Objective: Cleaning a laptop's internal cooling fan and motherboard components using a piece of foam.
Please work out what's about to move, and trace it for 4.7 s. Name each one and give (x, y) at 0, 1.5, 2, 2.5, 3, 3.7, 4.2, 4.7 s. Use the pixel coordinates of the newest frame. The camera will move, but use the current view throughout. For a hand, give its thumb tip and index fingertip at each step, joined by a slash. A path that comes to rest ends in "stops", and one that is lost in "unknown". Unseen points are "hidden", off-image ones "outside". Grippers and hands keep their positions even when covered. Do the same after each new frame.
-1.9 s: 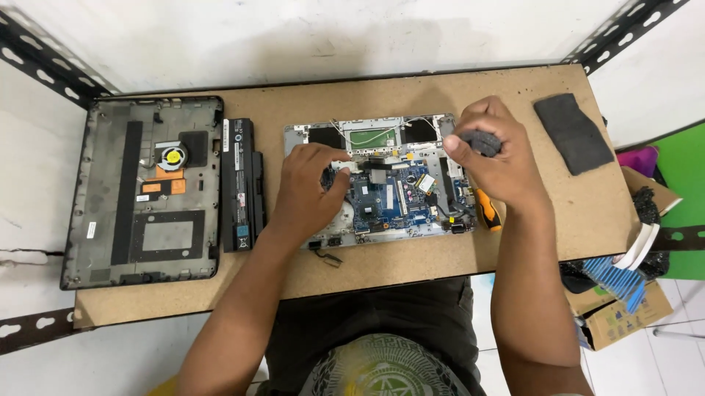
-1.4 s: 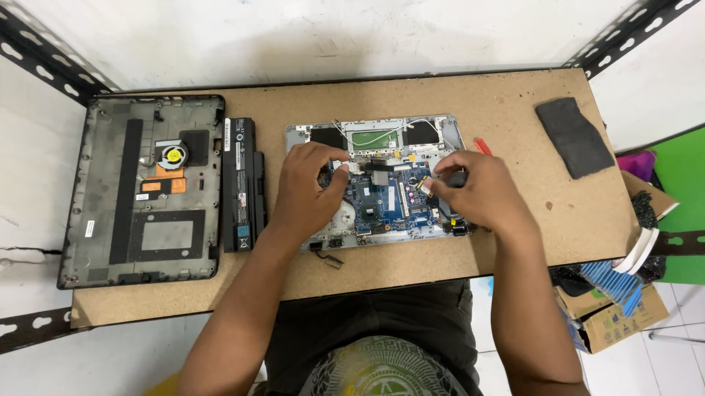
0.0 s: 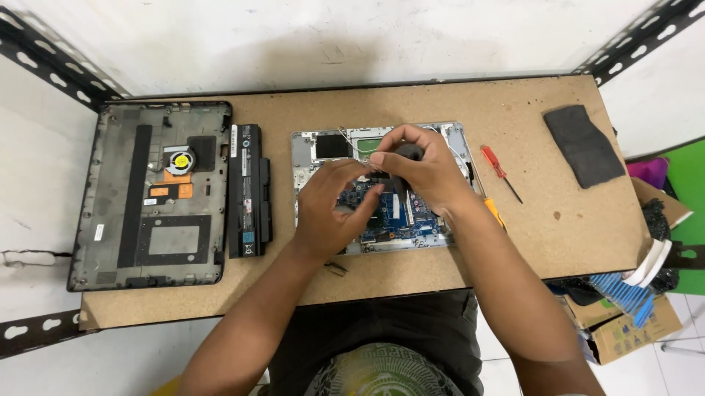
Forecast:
dark gray foam piece: (408, 153) (381, 158) (371, 159) (370, 172) (385, 156) (378, 165) (371, 170) (370, 160)
small wireless card with white label: hidden (364, 168) (350, 164) (356, 171) stops
left hand: (380, 187)/(371, 169) (356, 169)/(355, 164) (343, 162)/(343, 160) (358, 172)/(358, 166) (349, 168)/(348, 162) (357, 172)/(355, 166) (358, 173)/(359, 169) (352, 171)/(352, 165)
right hand: (376, 158)/(380, 151) (398, 138)/(368, 144) (402, 138)/(356, 146) (366, 171)/(364, 160) (384, 148)/(378, 141) (375, 159)/(374, 159) (367, 163)/(360, 164) (368, 165)/(366, 159)

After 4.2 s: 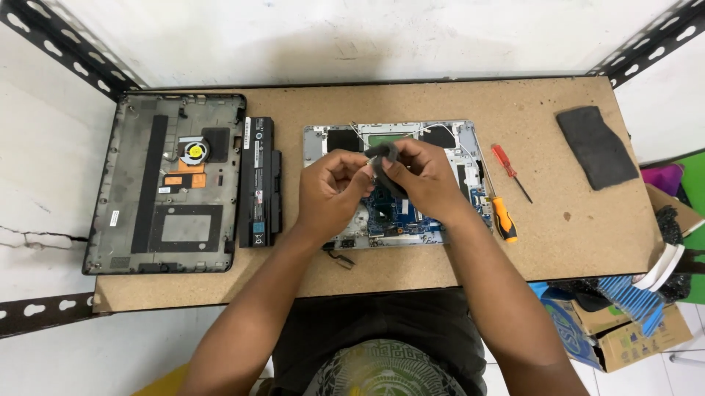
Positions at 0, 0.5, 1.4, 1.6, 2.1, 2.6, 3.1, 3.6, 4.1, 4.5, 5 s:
dark gray foam piece: (383, 164) (383, 154) (386, 156) (394, 147) (398, 155) (396, 152) (404, 145) (397, 155) (398, 155) (415, 146) (400, 157)
left hand: (371, 167)/(371, 162) (364, 164)/(365, 159) (367, 164)/(369, 163) (365, 162)/(366, 158) (367, 160)/(367, 157) (361, 155)/(362, 154) (359, 155)/(360, 156) (366, 161)/(367, 162) (368, 162)/(369, 166) (364, 159)/(364, 162) (368, 164)/(371, 165)
right hand: (379, 156)/(373, 158) (381, 158)/(378, 153) (385, 152)/(378, 157) (396, 145)/(388, 149) (381, 150)/(375, 155) (382, 147)/(377, 148) (389, 142)/(383, 143) (383, 149)/(378, 159) (373, 153)/(373, 160) (404, 133)/(393, 144) (381, 151)/(378, 163)

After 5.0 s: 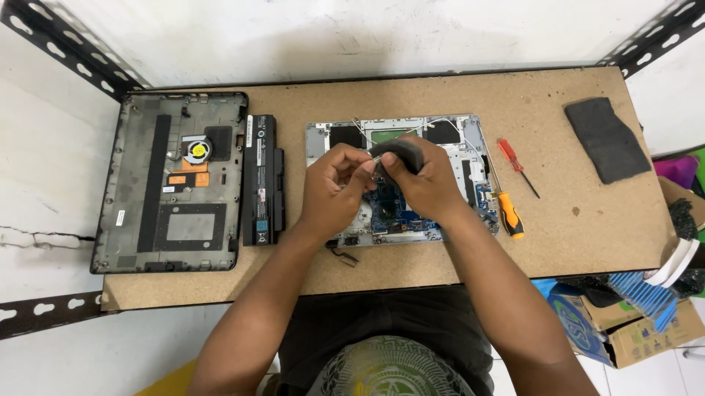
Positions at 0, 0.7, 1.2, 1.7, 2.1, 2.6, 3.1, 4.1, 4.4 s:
dark gray foam piece: (401, 153) (402, 145) (393, 155) (402, 147) (390, 143) (402, 151) (435, 127) (394, 152) (412, 136)
small wireless card with white label: (376, 162) (368, 156) (362, 161) (375, 160) (371, 159) (361, 162) (373, 163) (365, 162) (368, 157)
left hand: (369, 160)/(372, 161) (354, 150)/(359, 155) (350, 149)/(357, 158) (363, 154)/(365, 160) (370, 167)/(367, 157) (369, 168)/(355, 149) (367, 164)/(362, 149) (367, 161)/(365, 149) (361, 157)/(358, 149)
right hand: (381, 147)/(379, 160) (405, 129)/(392, 120) (395, 136)/(379, 132) (407, 131)/(397, 120) (386, 159)/(372, 131) (387, 145)/(386, 139) (423, 120)/(433, 111) (378, 155)/(374, 157) (389, 137)/(386, 142)

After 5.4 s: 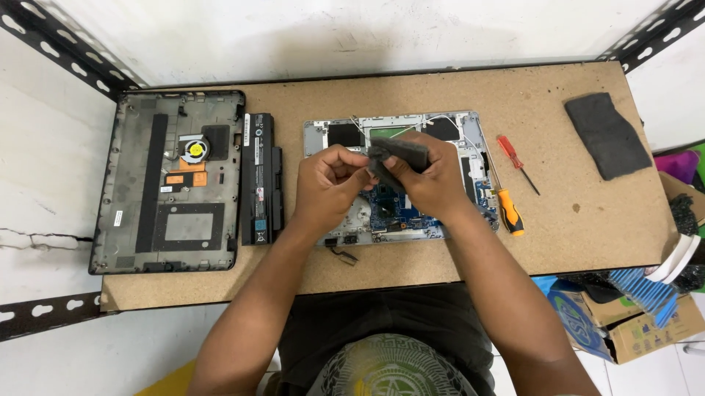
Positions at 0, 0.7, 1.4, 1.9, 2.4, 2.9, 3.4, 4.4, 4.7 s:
dark gray foam piece: (395, 156) (416, 136) (391, 151) (383, 148) (372, 159) (378, 165) (387, 158) (390, 150) (379, 150)
small wireless card with white label: hidden (373, 163) (367, 164) (367, 158) (367, 161) (367, 165) (368, 168) (362, 151) (365, 154)
left hand: (374, 168)/(371, 162) (367, 162)/(363, 159) (367, 162)/(364, 156) (359, 155)/(355, 152) (361, 157)/(360, 150) (369, 164)/(368, 156) (370, 166)/(367, 160) (359, 158)/(354, 149) (367, 162)/(358, 155)
right hand: (384, 149)/(385, 158) (411, 126)/(403, 131) (381, 147)/(375, 140) (387, 157)/(375, 145) (383, 152)/(381, 155) (377, 169)/(387, 151) (388, 161)/(395, 146) (391, 151)/(396, 133) (378, 160)/(386, 128)

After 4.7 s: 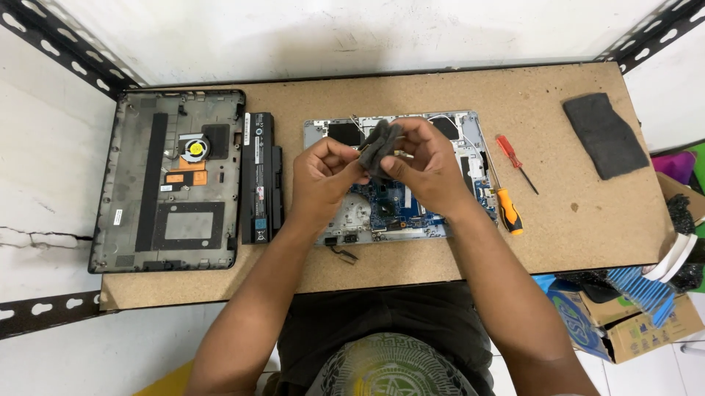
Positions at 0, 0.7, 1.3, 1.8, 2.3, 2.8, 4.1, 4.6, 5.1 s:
dark gray foam piece: (379, 148) (411, 141) (385, 157) (397, 142) (378, 161) (378, 161) (373, 151) (376, 156) (378, 157)
left hand: (367, 161)/(358, 154) (371, 167)/(361, 160) (381, 174)/(373, 164) (366, 160)/(358, 154) (371, 163)/(371, 163) (369, 165)/(369, 158) (364, 154)/(362, 151) stops
right hand: (379, 159)/(386, 127) (408, 135)/(419, 114) (383, 162)/(392, 136) (392, 144)/(405, 120) (382, 161)/(386, 138) (385, 160)/(388, 142) (381, 157)/(390, 127) (380, 164)/(381, 131) (384, 160)/(382, 133)

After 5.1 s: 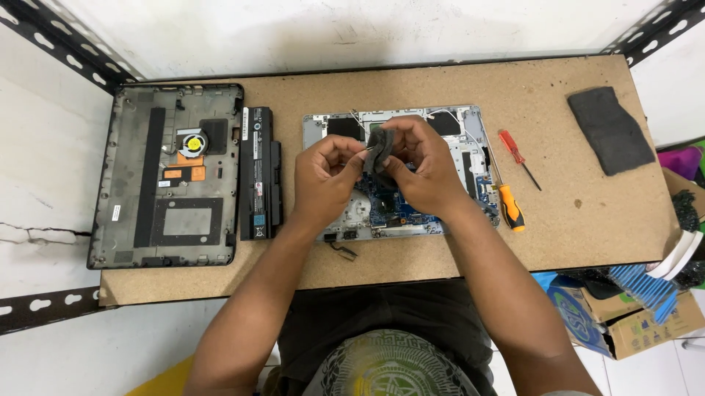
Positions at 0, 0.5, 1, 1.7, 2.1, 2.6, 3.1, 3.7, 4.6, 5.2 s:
dark gray foam piece: (378, 152) (379, 151) (393, 137) (392, 147) (399, 146) (385, 155) (381, 158) (390, 154) (395, 152) (402, 144)
left hand: (365, 153)/(364, 149) (364, 151)/(364, 147) (354, 143)/(351, 143) (364, 148)/(361, 143) (367, 149)/(363, 144) (374, 157)/(371, 155) (375, 158)/(368, 156) (376, 162)/(366, 156) (371, 160)/(371, 159) (357, 153)/(356, 151)
right hand: (384, 155)/(382, 127) (386, 153)/(386, 127) (392, 143)/(400, 112) (398, 137)/(397, 99) (407, 132)/(405, 108) (394, 137)/(390, 115) (382, 150)/(386, 112) (388, 156)/(399, 121) (390, 153)/(400, 124) (400, 141)/(411, 113)

